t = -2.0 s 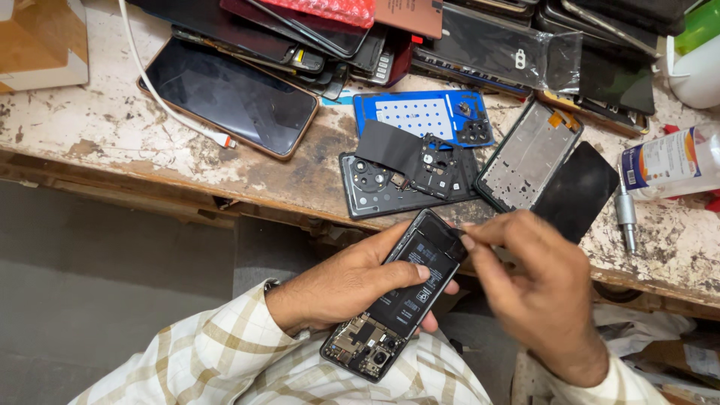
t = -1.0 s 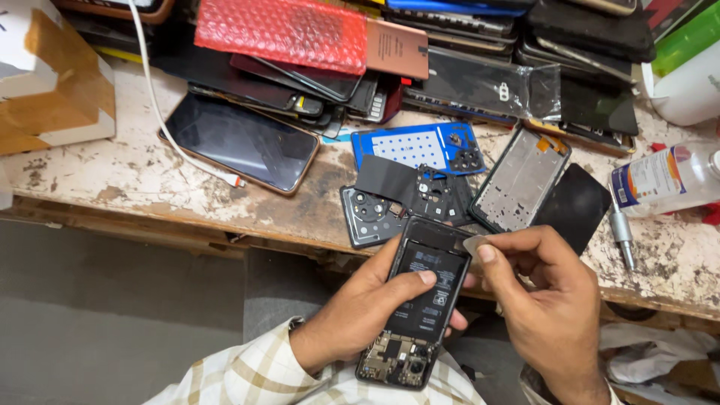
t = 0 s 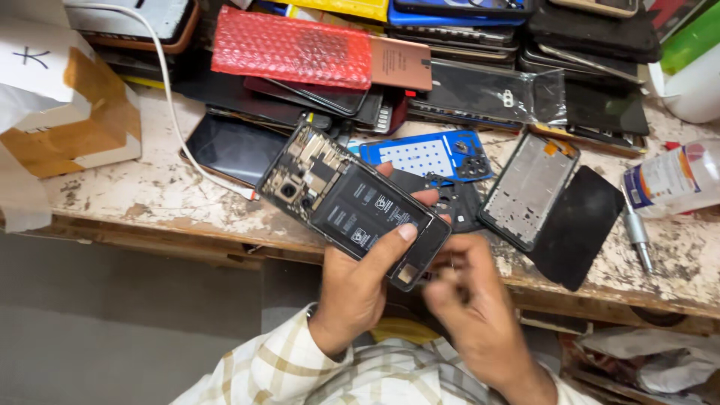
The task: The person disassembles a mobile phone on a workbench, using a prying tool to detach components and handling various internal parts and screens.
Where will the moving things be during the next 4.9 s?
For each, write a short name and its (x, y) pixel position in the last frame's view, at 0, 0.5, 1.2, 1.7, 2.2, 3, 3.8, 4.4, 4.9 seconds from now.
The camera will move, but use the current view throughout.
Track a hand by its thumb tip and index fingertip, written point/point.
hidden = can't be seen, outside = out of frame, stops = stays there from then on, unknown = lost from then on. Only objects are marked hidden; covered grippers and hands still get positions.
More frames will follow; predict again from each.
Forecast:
opened smartphone with exposed battery: (353, 206) (353, 200) (355, 206) (357, 202) (367, 198) (372, 178) (375, 173) (363, 159) (361, 159)
flat metal prying tool: (495, 240) (462, 245) (451, 242) (449, 243) (447, 243) (448, 227) (445, 222) (455, 223) (450, 218)
small black plastic phone cover piece: (422, 254) (417, 265) (423, 265) (417, 264) (413, 270) (413, 253) (410, 246) (408, 233) (409, 237)
left hand: (407, 235)/(384, 170) (406, 240)/(407, 176) (413, 243)/(409, 182) (408, 239)/(404, 181) (407, 240)/(414, 180) (407, 219)/(418, 159) (408, 212)/(419, 157) (402, 201)/(411, 139) (406, 205)/(411, 141)
right hand: (436, 275)/(434, 245) (477, 250)/(476, 244) (459, 250)/(465, 240) (450, 241)/(451, 235) (452, 245)/(459, 266) (452, 227)/(462, 255) (451, 226)/(460, 248) (461, 227)/(466, 241) (457, 222)/(465, 225)

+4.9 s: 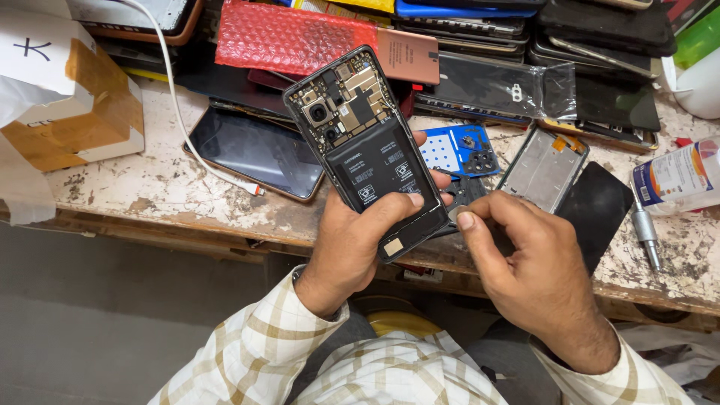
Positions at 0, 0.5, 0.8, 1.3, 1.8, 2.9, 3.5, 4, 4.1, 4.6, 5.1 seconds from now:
opened smartphone with exposed battery: (367, 154) (366, 155) (368, 158) (365, 156) (366, 158) (376, 159) (369, 155) (380, 158) (381, 158) (373, 159) (317, 161)
flat metal prying tool: (457, 215) (450, 212) (447, 216) (451, 214) (447, 209) hidden (472, 232) (473, 213) (474, 212) hidden hidden
small black plastic phone cover piece: (415, 234) (417, 234) (413, 236) (411, 234) (415, 236) (407, 243) (409, 229) (411, 237) (412, 237) (454, 224) (451, 173)
left hand: (413, 202)/(418, 137) (413, 201)/(417, 138) (411, 203)/(416, 143) (409, 203)/(413, 139) (413, 204)/(415, 144) (406, 206)/(424, 149) (406, 193)/(412, 137) (414, 201)/(426, 149) (415, 203)/(428, 150) (409, 196)/(420, 142) (359, 195)/(366, 138)
right hand: (463, 219)/(472, 222) (455, 221)/(467, 220) (455, 219)/(459, 223) (460, 215)/(465, 216) (451, 217)/(461, 218) (452, 227)/(453, 246) (436, 234)/(445, 201) (442, 226)/(450, 221) (443, 225)/(449, 221) (487, 211)/(487, 209) (475, 184)/(478, 177)

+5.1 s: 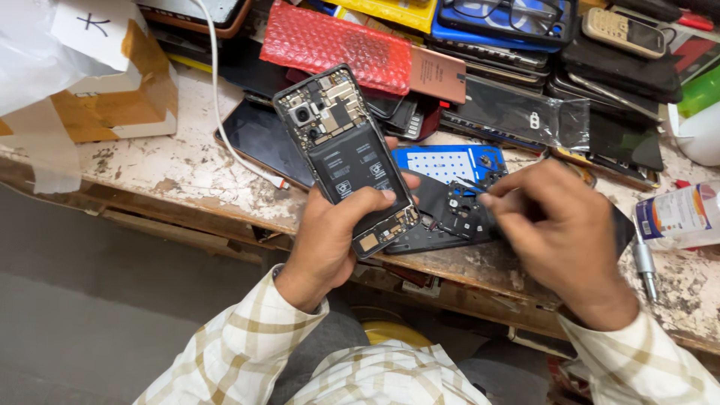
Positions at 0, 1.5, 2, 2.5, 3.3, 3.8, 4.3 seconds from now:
opened smartphone with exposed battery: (347, 162) (387, 175) (393, 177) (394, 179) (395, 176) stops
flat metal prying tool: hidden (484, 247) (494, 240) hidden hidden (486, 223) hidden
left hand: (385, 198)/(394, 145) (427, 219)/(434, 159) (435, 223)/(443, 162) (436, 216)/(449, 186) (435, 212)/(435, 169) (434, 211)/(437, 162) (428, 211)/(436, 156)
right hand: (492, 200)/(496, 194) (463, 247)/(468, 233) (466, 241)/(466, 233) (461, 243)/(470, 229) (459, 236)/(464, 219) (463, 226)/(462, 221) (465, 227)/(457, 224)

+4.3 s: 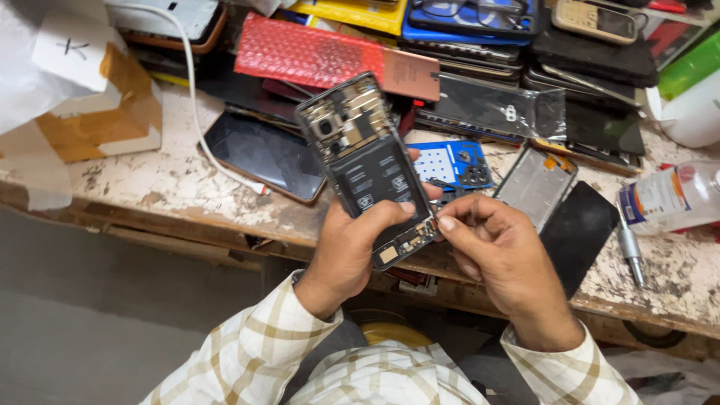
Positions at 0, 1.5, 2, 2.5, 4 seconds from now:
opened smartphone with exposed battery: (368, 171) (330, 172) (322, 171) (291, 161) (379, 193)
long black tweezers: hidden hidden outside outside (555, 313)
left hand: (403, 209)/(409, 154) (358, 205)/(370, 158) (346, 201)/(366, 155) (316, 180)/(329, 133) (418, 225)/(423, 171)
right hand: (445, 222)/(438, 220) (415, 46)/(414, 30) outside outside (490, 273)/(508, 257)

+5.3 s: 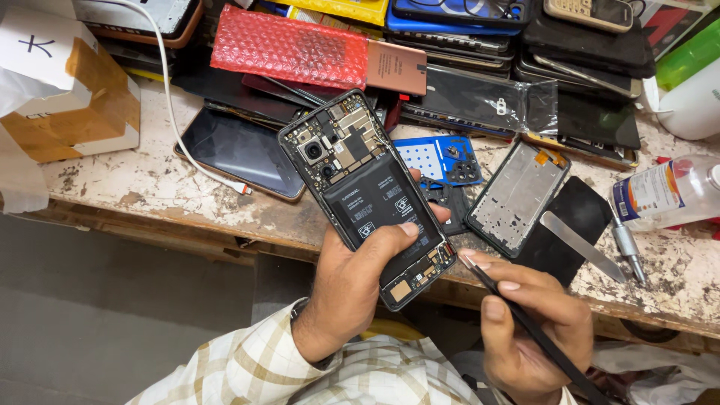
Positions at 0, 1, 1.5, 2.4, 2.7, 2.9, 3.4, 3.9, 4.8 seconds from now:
long black tweezers: (538, 334) (541, 334) (525, 331) (522, 327) (521, 325) (520, 322) (515, 317) (531, 323) (534, 320)
left hand: (405, 231)/(415, 176) (411, 228)/(433, 205) (411, 228)/(433, 205) (407, 225)/(424, 198) (408, 225)/(423, 194) (407, 225)/(424, 194) (402, 223)/(418, 186) (405, 226)/(422, 192) (405, 226)/(421, 193)
right hand: (491, 293)/(518, 286) (473, 279)/(489, 274) (480, 285)/(504, 286) (480, 282)/(507, 286) (481, 283)/(508, 287) (481, 282)/(507, 286) (479, 281)/(504, 283) (492, 284)/(518, 284) (474, 275)/(491, 273)

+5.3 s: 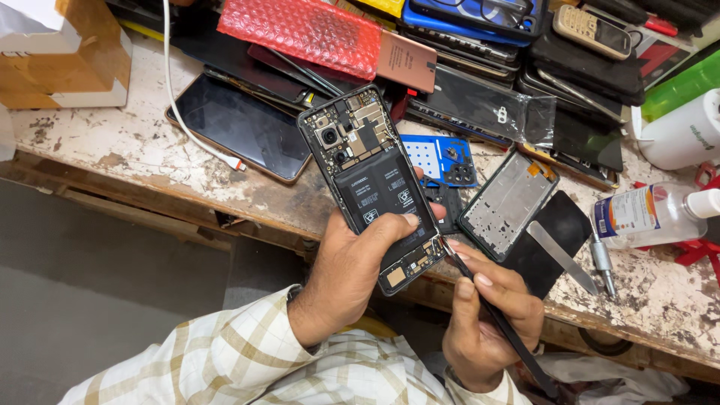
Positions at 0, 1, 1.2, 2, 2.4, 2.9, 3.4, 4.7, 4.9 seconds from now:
opened smartphone with exposed battery: (371, 190) (371, 190) (373, 190) (373, 194) (374, 194) (373, 194) (377, 204) stops
long black tweezers: (502, 322) (499, 310) (501, 305) (488, 316) (495, 310) (499, 299) (533, 325) (497, 324) (503, 322)
right hand: (464, 274)/(487, 280) (465, 273)/(486, 276) (471, 273)/(492, 277) (461, 279)/(487, 285) (466, 277)/(492, 283) (482, 274)/(493, 276) (496, 289)/(516, 289) (466, 280)/(493, 288) (474, 279)/(500, 287)

